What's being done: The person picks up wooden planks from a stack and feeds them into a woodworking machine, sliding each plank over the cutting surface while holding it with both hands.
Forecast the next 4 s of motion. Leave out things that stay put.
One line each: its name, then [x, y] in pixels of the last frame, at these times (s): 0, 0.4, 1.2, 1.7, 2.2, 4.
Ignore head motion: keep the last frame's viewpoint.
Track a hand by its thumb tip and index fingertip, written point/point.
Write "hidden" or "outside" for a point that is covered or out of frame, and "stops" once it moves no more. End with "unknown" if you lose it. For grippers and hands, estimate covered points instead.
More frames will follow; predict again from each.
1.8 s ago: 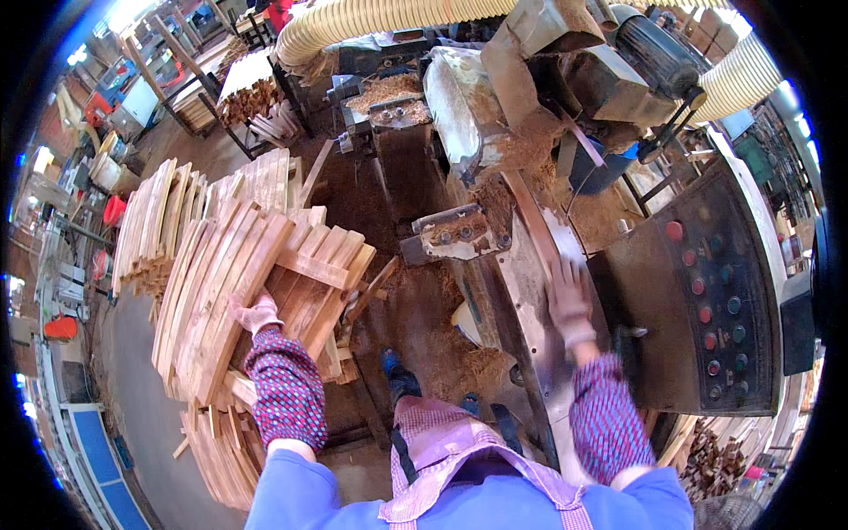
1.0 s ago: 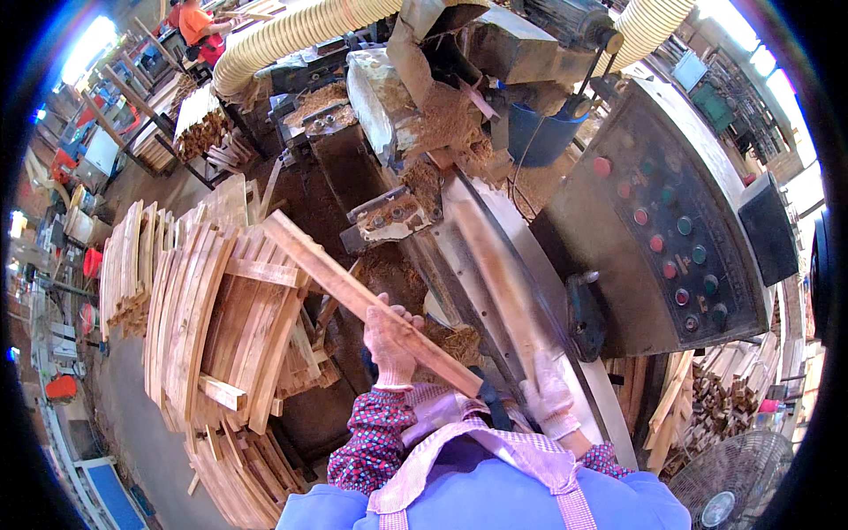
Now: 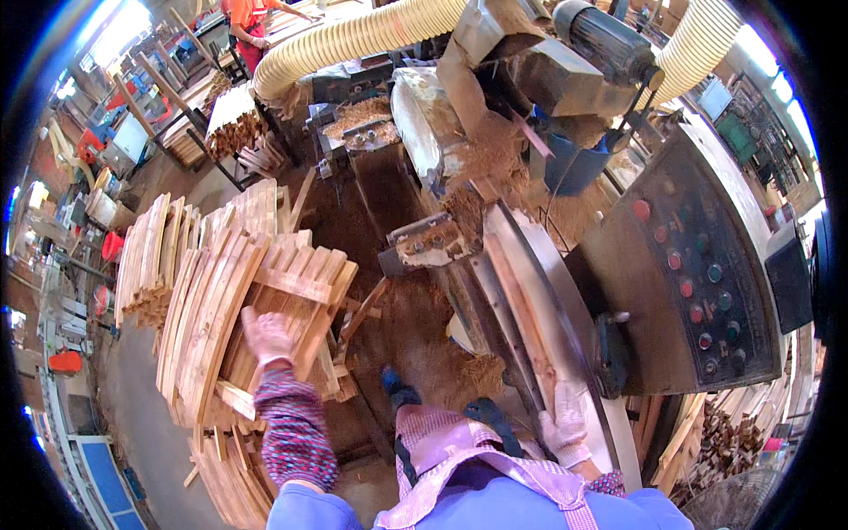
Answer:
wooden plank: [525, 315] [515, 223] hidden hidden hidden hidden
wooden plank: [224, 322] [253, 324] [540, 315] [515, 225] hidden hidden
wooden plank: [213, 318] [241, 319] [417, 323] [389, 311] [536, 318] hidden
wooden plank: hidden [209, 313] [209, 313] [209, 313] [209, 313] [392, 319]
left hand: [248, 313]/[263, 308] [236, 320]/[240, 314] [421, 333]/[426, 321] [404, 319]/[402, 307] [246, 309]/[259, 310] [404, 318]/[401, 311]
right hand: [543, 416]/[563, 385] [532, 270]/[537, 247] [556, 411]/[570, 388] [530, 294]/[508, 284] [563, 411]/[580, 384] [483, 331]/[477, 295]

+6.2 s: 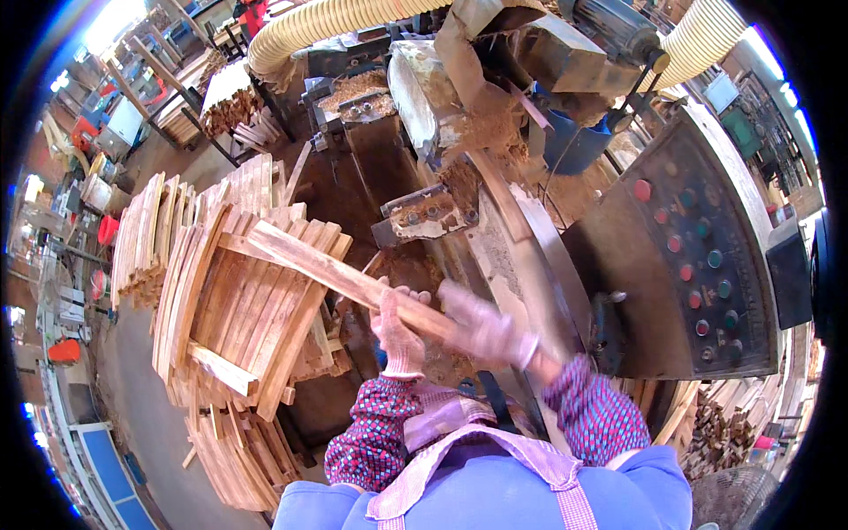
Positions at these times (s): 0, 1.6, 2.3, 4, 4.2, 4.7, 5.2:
wooden plank: [193, 284] [518, 297] [494, 193] hidden hidden hidden hidden
wooden plank: [184, 284] [437, 308] [359, 272] hidden hidden hidden hidden
wooden plank: hidden [179, 305] [179, 305] [532, 288] [512, 201] [490, 176] hidden
wooden plank: hidden [171, 303] [171, 303] [403, 329] [392, 329] [498, 292] [507, 193]
left hand: [388, 294]/[390, 281] [419, 303]/[431, 292] [433, 295]/[432, 285] [396, 317]/[406, 305] [390, 324]/[395, 313] [350, 277]/[360, 266] [171, 282]/[188, 279]
right hand: [467, 323]/[460, 283] [532, 405]/[550, 370] [473, 355]/[471, 308] [555, 365]/[564, 341] [530, 254]/[534, 233] [524, 399]/[546, 362] [547, 253]/[548, 228]

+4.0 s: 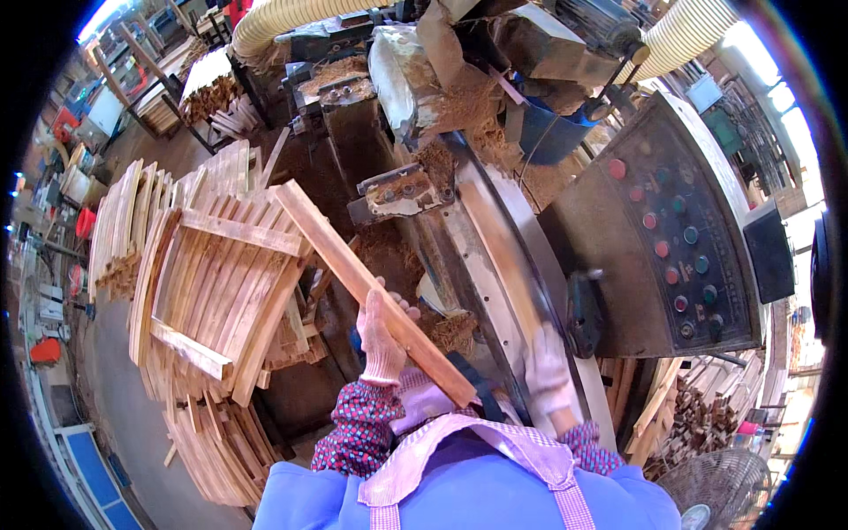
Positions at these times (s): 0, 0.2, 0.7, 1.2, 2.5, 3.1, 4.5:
wooden plank: [502, 261] [481, 180] [459, 153] hidden hidden hidden hidden
wooden plank: [375, 293] [364, 296] [468, 264] [476, 173] hidden hidden hidden
wooden plank: [152, 285] [152, 285] [152, 285] [165, 283] [487, 186] hidden hidden
wooden plank: [144, 284] [144, 284] [144, 284] [156, 282] [384, 280] [509, 275] hidden
wooden plank: hidden hidden hidden hidden [140, 277] [140, 277] [460, 263]
wooden plank: hidden hidden hidden hidden [131, 277] [131, 277] [383, 251]
left hand: [368, 292]/[377, 281] [362, 300]/[366, 291] [322, 254]/[332, 244] [145, 273]/[162, 271] [391, 284]/[389, 278] [256, 247]/[267, 255] [391, 276]/[395, 272]
right hand: [529, 342]/[537, 318] [500, 233]/[503, 213] [500, 375]/[520, 338] [516, 232]/[518, 208] [498, 256]/[507, 231] [523, 378]/[541, 349] [485, 380]/[498, 344]

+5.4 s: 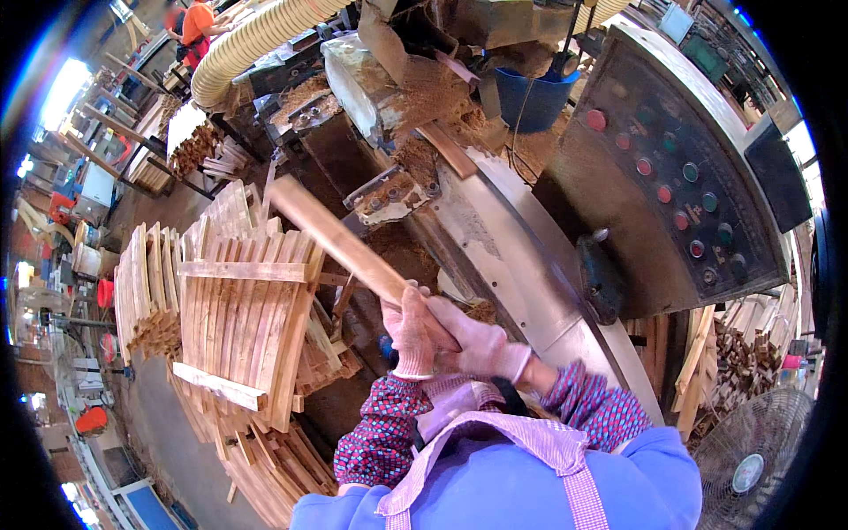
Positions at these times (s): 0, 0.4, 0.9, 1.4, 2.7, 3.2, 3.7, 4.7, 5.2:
wooden plank: [360, 261] [498, 227] [468, 156] hidden hidden hidden hidden hidden hidden
wooden plank: [242, 273] [245, 273] [289, 273] [532, 249] [447, 158] hidden hidden hidden hidden
wooden plank: [244, 266] [246, 266] [283, 285] [396, 263] [351, 237] [482, 184] [437, 169] hidden hidden
pale wooden plank: [219, 383] [219, 383] [219, 383] [219, 383] [219, 383] [221, 378] [270, 331] [464, 170] hidden
pale wooden plank: [216, 390] [216, 390] [216, 390] [216, 390] [216, 390] [219, 386] [260, 346] [347, 261] [525, 277]
left hand: [403, 289]/[397, 280] [267, 254]/[247, 277] [282, 288]/[296, 280] [425, 307]/[420, 268] [423, 310]/[391, 281] [242, 383]/[234, 393] [309, 361]/[313, 334] [428, 312]/[404, 277] [317, 311]/[322, 304]
right hand: [440, 354]/[430, 294] [536, 309]/[544, 280] [435, 211]/[435, 189] [553, 337]/[563, 308] [454, 346]/[452, 303] [538, 256]/[535, 230] [413, 266]/[397, 242] [483, 220]/[469, 195] [557, 359]/[570, 325]

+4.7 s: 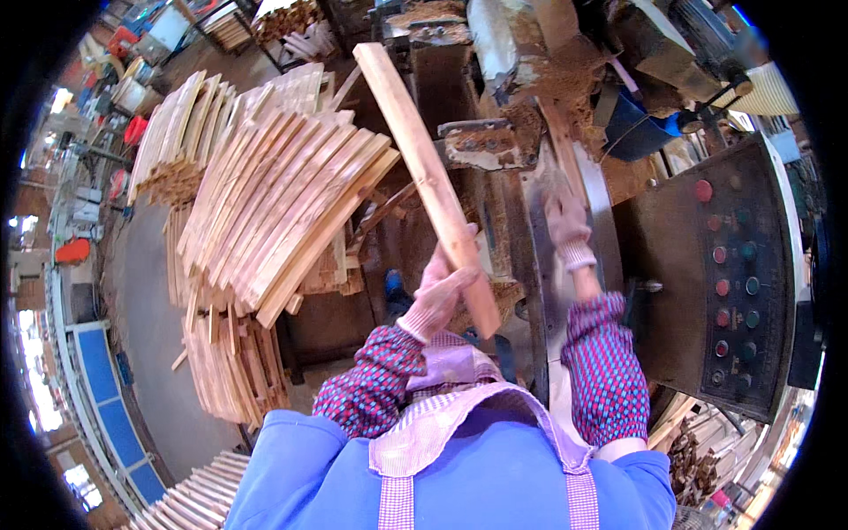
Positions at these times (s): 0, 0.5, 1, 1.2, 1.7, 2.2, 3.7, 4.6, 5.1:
pale wooden plank: [428, 185] [568, 281] [544, 137] [538, 134] hidden hidden hidden hidden hidden
wooden plank: [327, 235] [327, 235] [364, 277] [358, 249] [568, 213] [553, 146] hidden hidden hidden
wooden plank: [315, 224] [315, 224] [315, 224] [315, 224] [318, 228] [349, 277] hidden hidden hidden
wooden plank: [305, 216] [305, 216] [305, 216] [305, 216] [303, 221] [349, 289] [569, 294] [550, 133] hidden
wooden plank: hidden hidden hidden hidden [299, 214] [299, 214] [299, 214] [339, 251] [576, 239]
wooden plank: hidden hidden hidden hidden [286, 206] [286, 206] [286, 206] [334, 263] [450, 243]
left hand: [475, 271]/[462, 226] [347, 222]/[355, 217] [394, 270]/[397, 259] [437, 283]/[438, 260] [308, 217]/[315, 214] [348, 269]/[358, 262] [310, 197]/[329, 200] [363, 261]/[365, 251] [469, 238]/[463, 244]
right hand: [552, 210]/[551, 180] [555, 369]/[581, 344] [538, 186]/[547, 161] [494, 295]/[481, 260] [578, 305]/[592, 287] [499, 264]/[483, 220] [548, 390]/[568, 370] [438, 336]/[436, 287] [562, 340]/[581, 319]

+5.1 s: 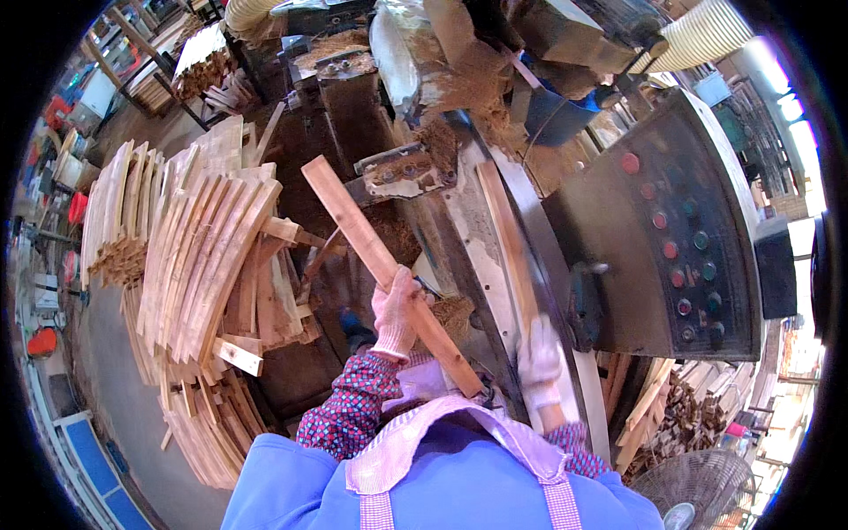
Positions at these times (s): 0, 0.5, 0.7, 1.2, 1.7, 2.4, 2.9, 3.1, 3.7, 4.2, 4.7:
wooden plank: [510, 248] [428, 164] [428, 164] hidden hidden hidden hidden hidden hidden hidden hidden
wooden plank: [391, 276] [345, 246] [448, 255] [483, 158] [474, 149] hidden hidden hidden hidden hidden hidden
wooden plank: [231, 269] [231, 269] [231, 269] [239, 273] [336, 290] [478, 150] [462, 130] hidden hidden hidden hidden
wooden plank: [219, 265] [219, 265] [219, 265] [223, 268] [330, 303] [359, 265] [500, 270] [503, 234] [468, 157] hidden hidden
wooden plank: hidden hidden hidden [213, 267] [213, 267] [213, 267] [213, 267] [229, 268] [288, 285] [508, 246] [476, 165]
wooden plank: hidden hidden hidden [201, 264] [201, 264] [201, 264] [201, 264] [215, 263] [282, 296] [381, 279] [318, 250]
left hand: [407, 268]/[404, 274] [383, 257]/[381, 258] [351, 253]/[356, 249] [230, 277]/[234, 269] [338, 297]/[354, 285] [357, 264]/[369, 258] [275, 246]/[286, 239] [220, 261]/[231, 255] [317, 291]/[316, 279] [363, 265]/[377, 263] [356, 253]/[365, 243]
right hand: [525, 342]/[538, 318] [433, 295]/[434, 249] [485, 357]/[496, 315] [503, 204]/[508, 181] [437, 368]/[427, 321] [486, 195]/[492, 173] [517, 373]/[529, 341] [526, 324]/[538, 297] [410, 327]/[396, 278] [521, 335]/[533, 309] [438, 298]/[441, 248]

